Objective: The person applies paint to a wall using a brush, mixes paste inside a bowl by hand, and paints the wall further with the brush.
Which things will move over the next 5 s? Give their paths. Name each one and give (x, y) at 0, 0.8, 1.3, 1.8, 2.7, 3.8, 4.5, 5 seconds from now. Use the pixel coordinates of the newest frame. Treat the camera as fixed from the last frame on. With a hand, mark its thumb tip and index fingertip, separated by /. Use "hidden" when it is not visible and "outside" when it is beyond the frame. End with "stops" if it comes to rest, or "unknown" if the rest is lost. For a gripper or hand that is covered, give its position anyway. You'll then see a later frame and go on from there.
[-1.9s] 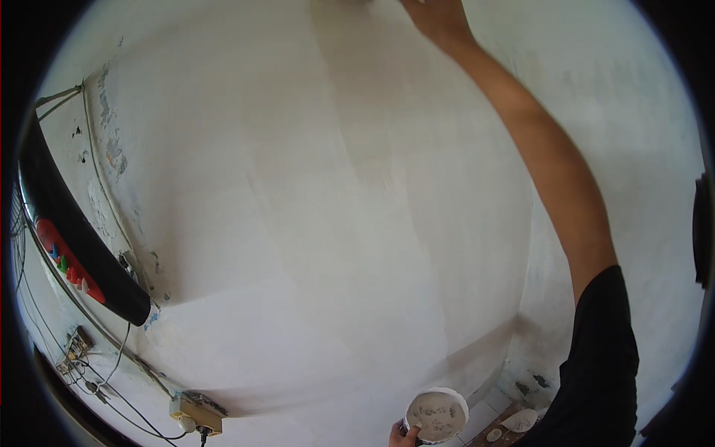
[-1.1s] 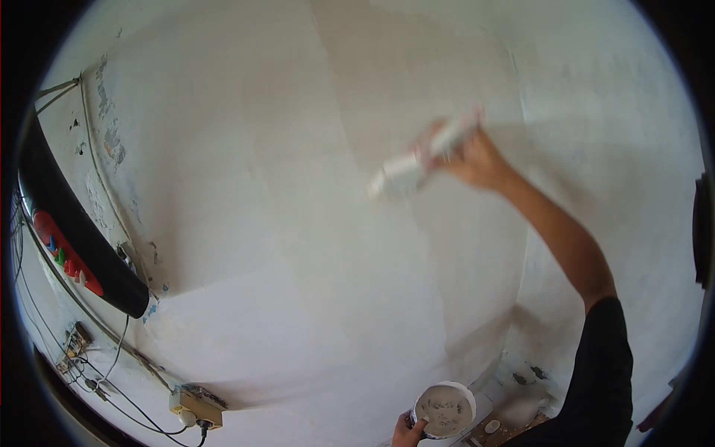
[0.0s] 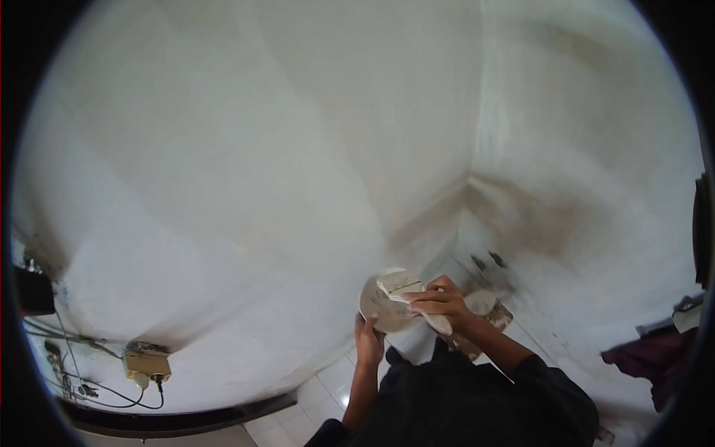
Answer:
white paint-covered brush: (413, 297) (416, 332) (445, 354) (460, 337) stops
small white paint bucket: (390, 301) (416, 325) (449, 345) (460, 331) stops
small clear plastic cup: (445, 315) (445, 315) (445, 315) (445, 315) (431, 305) (447, 316) (452, 320) (453, 325)
left hand: (374, 316)/(373, 305) (400, 332)/(404, 319) (434, 344)/(437, 335) (449, 330)/(447, 317) (438, 309)/(428, 303) (449, 325)/(445, 309) (455, 334)/(452, 320) (457, 336)/(450, 325)
right hand: (413, 316)/(413, 307) (423, 361)/(412, 345) (475, 341)/(471, 342) (477, 327)/(476, 328) (476, 324)/(475, 325) (476, 330)/(477, 331) (475, 334)/(473, 335) (475, 337)/(474, 338)

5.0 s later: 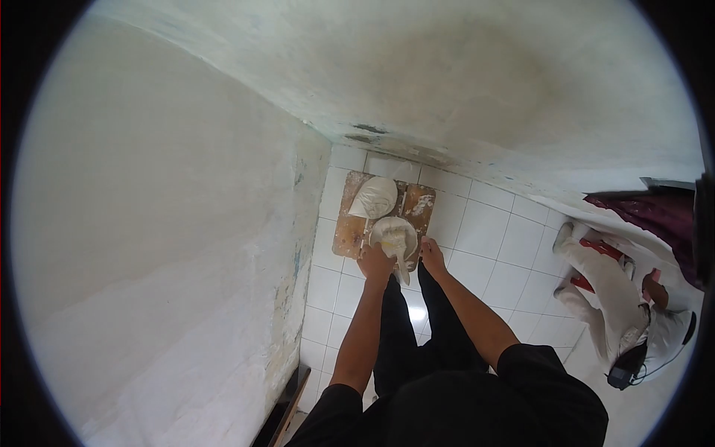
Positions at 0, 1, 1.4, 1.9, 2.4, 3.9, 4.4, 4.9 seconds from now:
small clear plastic cup: (382, 247) (345, 241) stops
plastic bag of white paste: (374, 198) (374, 198) (366, 198) (367, 198) (366, 197) (409, 271) (404, 265) (400, 263)
left hand: (395, 257)/(379, 247) (355, 246)/(337, 230) (354, 242)/(337, 230) (357, 249)/(328, 236) (360, 265)/(332, 257) (410, 266)/(394, 253) (394, 248)/(400, 252) (389, 246)/(394, 250)
right hand: (421, 239)/(422, 238) (386, 218)/(391, 203) (377, 218)/(379, 202) (382, 213)/(381, 203) (380, 211)/(381, 204) (395, 248)/(402, 248) (391, 236)/(397, 240) (389, 233)/(394, 235)

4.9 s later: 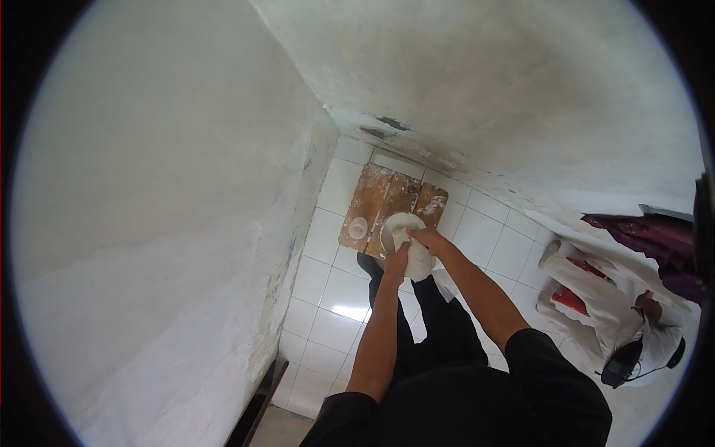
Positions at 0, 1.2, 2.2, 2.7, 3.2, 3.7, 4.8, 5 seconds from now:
plastic bag of white paste: (417, 258) (417, 257) (423, 253) (430, 251) stops
left hand: (406, 240)/(408, 245) (402, 240)/(396, 237) (406, 240)/(403, 240) (410, 238)/(409, 238) (412, 239)/(413, 238) (409, 238)/(408, 237) stops

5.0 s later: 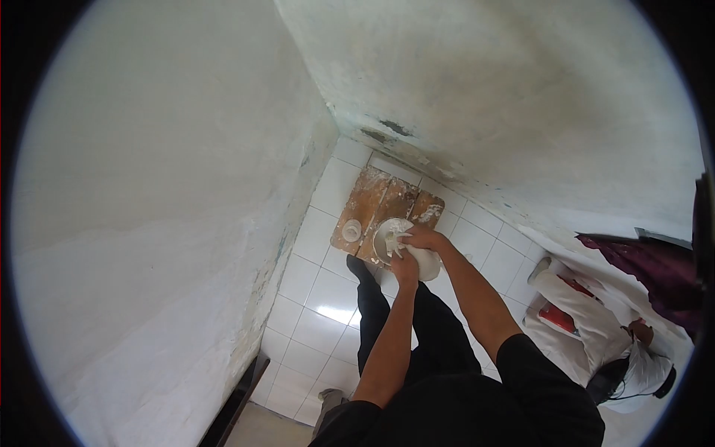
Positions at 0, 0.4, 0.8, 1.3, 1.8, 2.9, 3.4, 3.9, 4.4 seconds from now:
plastic bag of white paste: (423, 260) (423, 260) (426, 262) (424, 263) (426, 270) (387, 194) (387, 199) stops
left hand: (401, 246)/(401, 247) (403, 247)/(403, 246) (407, 249)/(405, 245) (405, 247)/(404, 246) (420, 263)/(413, 259) (369, 206)/(371, 196) (368, 209)/(370, 202) (388, 254)/(380, 239) (385, 249)/(377, 236)
right hand: (398, 241)/(401, 237) (398, 240)/(402, 237) (402, 241)/(406, 239) (402, 239)/(402, 237) (416, 247)/(415, 246) (387, 208)/(389, 198) (404, 216)/(409, 208) (416, 238)/(416, 234) (422, 242)/(423, 236)

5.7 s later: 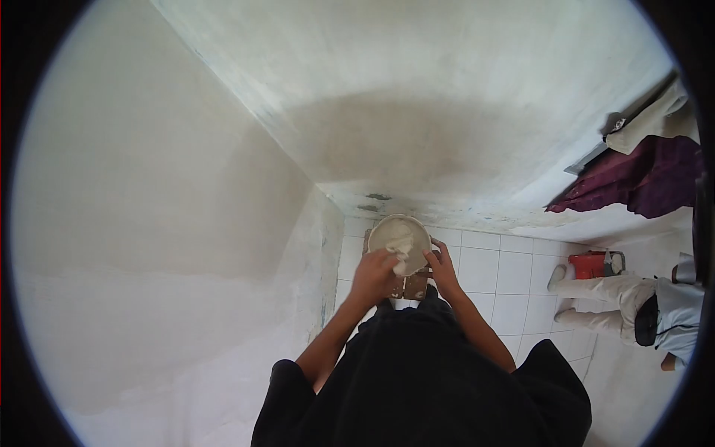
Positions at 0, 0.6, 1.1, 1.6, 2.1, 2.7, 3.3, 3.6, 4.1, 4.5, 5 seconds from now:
white paint-covered brush: (399, 257) (406, 253) (417, 237) (424, 235) (432, 233) (470, 238) (591, 203) (622, 182) (587, 123) (565, 99) (535, 85)
small white paint bucket: (399, 246) (404, 244) (410, 247) (415, 248) (422, 248) (443, 242) (548, 226) (562, 212) (534, 175) (521, 157) (502, 152)
left hand: (397, 275)/(401, 260) (395, 261)/(401, 250) (406, 250)/(411, 238) (410, 249)/(417, 237) (414, 245)/(423, 235) (442, 251)/(454, 239) (560, 216)/(574, 209) (584, 202)/(597, 191) (553, 155)/(565, 140) (532, 134)/(545, 121) (503, 134)/(515, 113)
right hand: (426, 252)/(429, 241) (435, 244)/(432, 236) (438, 244)/(435, 237) (444, 243)/(439, 237) (451, 241)/(446, 234) (474, 237)/(469, 230) (572, 224)/(565, 218) (589, 205)/(576, 200) (558, 159)/(547, 156) (548, 143)/(535, 143) (528, 132)/(514, 130)

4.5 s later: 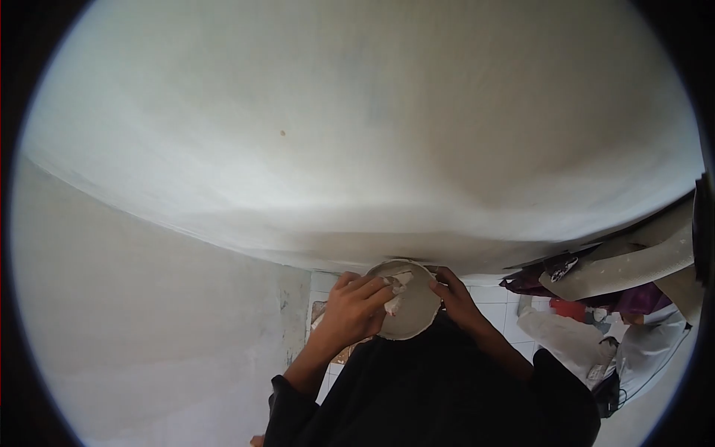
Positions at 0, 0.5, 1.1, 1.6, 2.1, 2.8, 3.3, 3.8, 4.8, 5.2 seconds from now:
white paint-covered brush: (392, 291) (348, 294) (338, 308) (315, 305) (298, 304) (276, 297) (287, 325) (253, 319) (218, 386) (212, 388)
small white paint bucket: (401, 299) (375, 300) (350, 308) (332, 308) (309, 302) (305, 297) (299, 297) (284, 313) (244, 373) (242, 369)
left hand: (379, 306)/(392, 294) (339, 317)/(347, 300) (337, 333)/(338, 313) (317, 325)/(316, 309) (295, 324)/(298, 308) (281, 317)/(279, 301) (289, 335)/(284, 319) (258, 330)/(251, 316) (226, 398)/(219, 389) (221, 399)/(211, 390)
right hand: (433, 283)/(427, 275) (403, 279)/(397, 269) (367, 284)/(358, 278) (346, 283)/(340, 280) (320, 273)/(316, 271) (316, 266)/(312, 268) (308, 266)/(304, 266) (287, 283)/(286, 287) (246, 352)/(248, 349) (244, 347)/(246, 345)

